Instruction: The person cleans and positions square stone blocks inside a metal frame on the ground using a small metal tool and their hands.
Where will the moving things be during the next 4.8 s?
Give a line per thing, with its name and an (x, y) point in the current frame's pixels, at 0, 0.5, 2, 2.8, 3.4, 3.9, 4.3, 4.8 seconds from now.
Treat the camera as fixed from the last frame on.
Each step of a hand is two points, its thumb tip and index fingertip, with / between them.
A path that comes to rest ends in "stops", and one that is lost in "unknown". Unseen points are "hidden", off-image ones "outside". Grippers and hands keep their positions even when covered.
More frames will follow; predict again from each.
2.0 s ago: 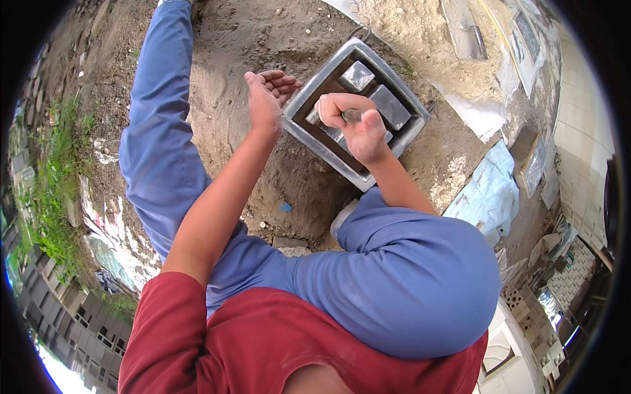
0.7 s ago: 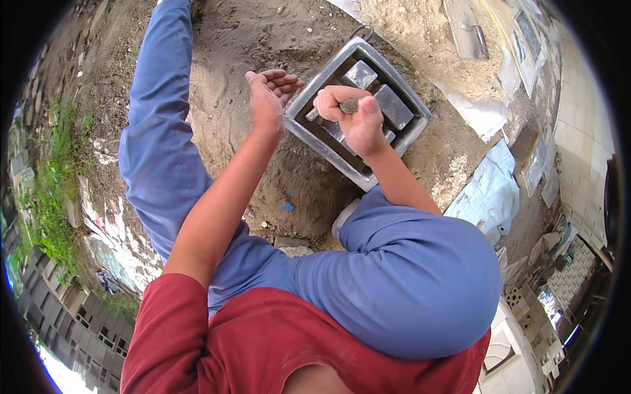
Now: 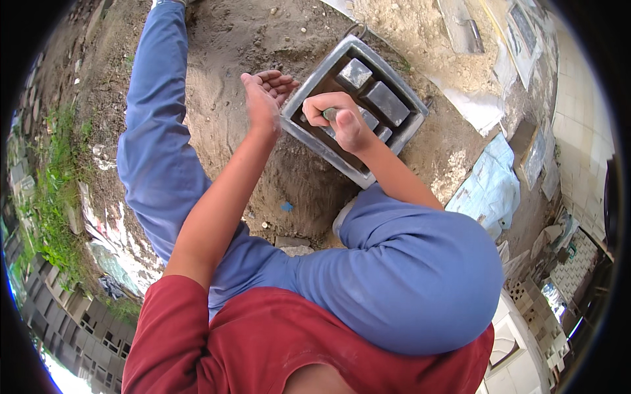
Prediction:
metal chisel-like tool with green band: (328, 114) (334, 116) (345, 122) (338, 116) (336, 117) (323, 118) (340, 116) (321, 130)
right hand: (351, 110)/(333, 120) (357, 112)/(337, 119) (371, 122)/(349, 124) (374, 115)/(343, 123) (369, 107)/(342, 128) (343, 104)/(330, 122) (370, 110)/(341, 126) (351, 135)/(332, 135)

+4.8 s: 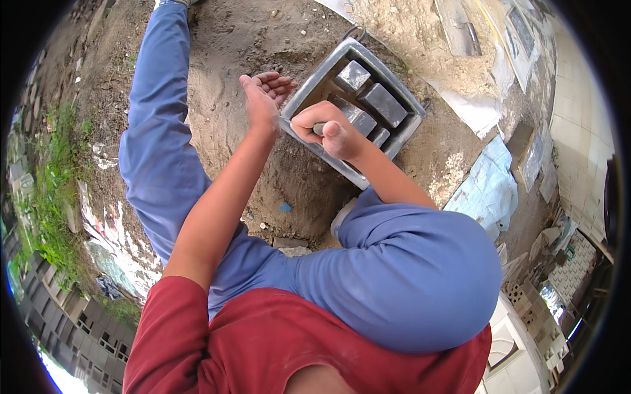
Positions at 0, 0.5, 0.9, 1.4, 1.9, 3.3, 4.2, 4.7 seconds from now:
metal chisel-like tool with green band: (318, 128) (352, 145) (361, 155) (376, 166) (383, 179) (340, 132) (323, 128) (479, 164)
left hand: (241, 74)/(278, 73) (238, 71)/(276, 71) (254, 64)/(280, 69) (299, 69)/(291, 75) (299, 70)/(289, 78) (235, 84)/(261, 76) (274, 69)/(275, 66) (347, 121)/(341, 95)
right hand: (348, 132)/(329, 135) (341, 159)/(353, 153) (325, 150)/(339, 158) (345, 159)/(356, 168) (354, 175)/(361, 179) (300, 124)/(315, 136) (298, 120)/(311, 134) (509, 173)/(473, 172)

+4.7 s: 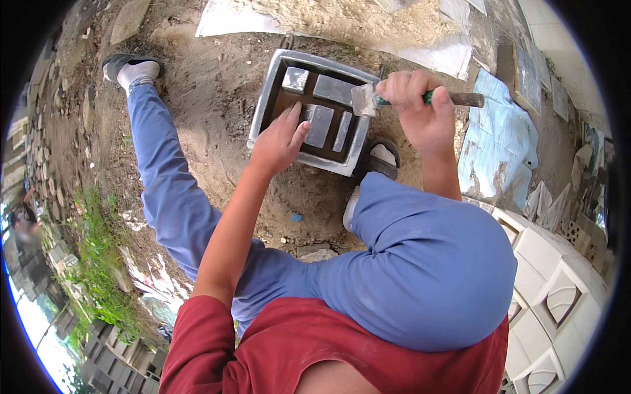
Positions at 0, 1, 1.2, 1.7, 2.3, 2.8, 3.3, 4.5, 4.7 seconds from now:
metal chisel-like tool with green band: (419, 98) (345, 132) (344, 125) (346, 124) (341, 122) (340, 130) (353, 121) stops
right hand: (454, 86)/(424, 110) (325, 130)/(332, 140) (324, 127)/(333, 138) (327, 118)/(335, 133) (317, 119)/(323, 132) (321, 126)/(331, 138) (334, 106)/(339, 123) stops

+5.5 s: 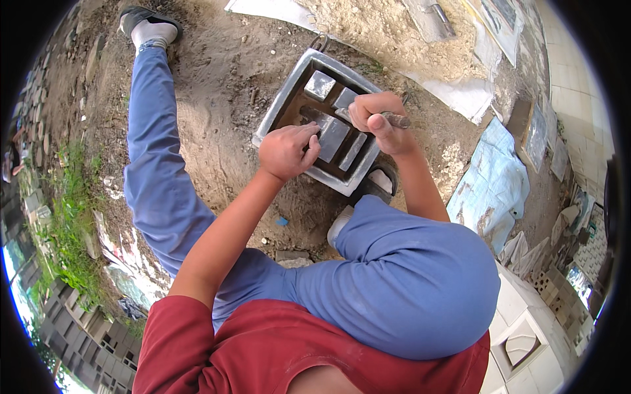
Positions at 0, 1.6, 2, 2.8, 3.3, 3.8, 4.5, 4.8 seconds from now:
metal chisel-like tool with green band: (375, 118) (320, 86) (304, 85) (313, 81) (309, 79) (325, 89) (355, 97) (375, 111)
left hand: (315, 136)/(317, 131) (258, 98)/(264, 109) stops
right hand: (380, 119)/(376, 129) (291, 71)/(310, 88) (283, 70)/(301, 87) (286, 64)/(302, 83) (289, 65)/(301, 84) (301, 72)/(316, 91) (330, 78)/(339, 98) (346, 91)/(356, 113)

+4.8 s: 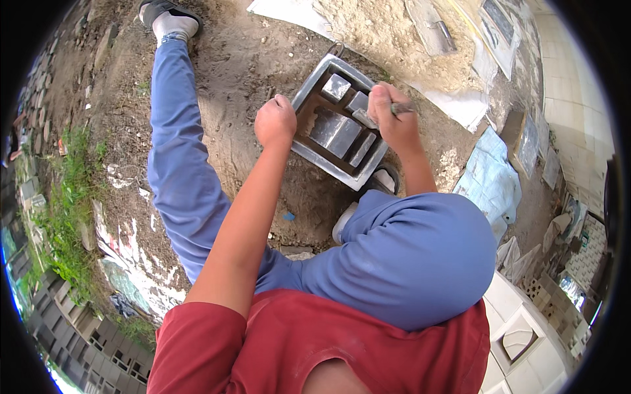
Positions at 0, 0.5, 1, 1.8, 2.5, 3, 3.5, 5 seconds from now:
metal chisel-like tool with green band: (386, 111) (388, 113) (386, 125) (415, 138) (383, 134) (384, 131) (387, 134) (379, 140)
right hand: (363, 92)/(369, 112) (372, 98)/(376, 117) (374, 108)/(377, 126) (417, 133)/(413, 144) (376, 126)/(382, 138) (378, 112)/(386, 135) (381, 116)/(386, 137) (369, 121)/(374, 143)

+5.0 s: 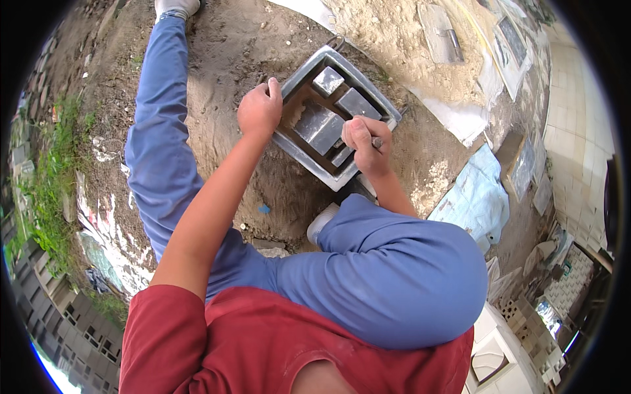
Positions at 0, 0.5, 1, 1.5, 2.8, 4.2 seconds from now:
metal chisel-like tool with green band: (366, 143) (365, 141) (369, 144) (369, 146) (360, 138) (356, 132)
right hand: (358, 121)/(360, 145) (352, 117)/(355, 140) (356, 121)/(358, 144) (361, 121)/(362, 145) (363, 108)/(359, 131) (360, 107)/(355, 129)

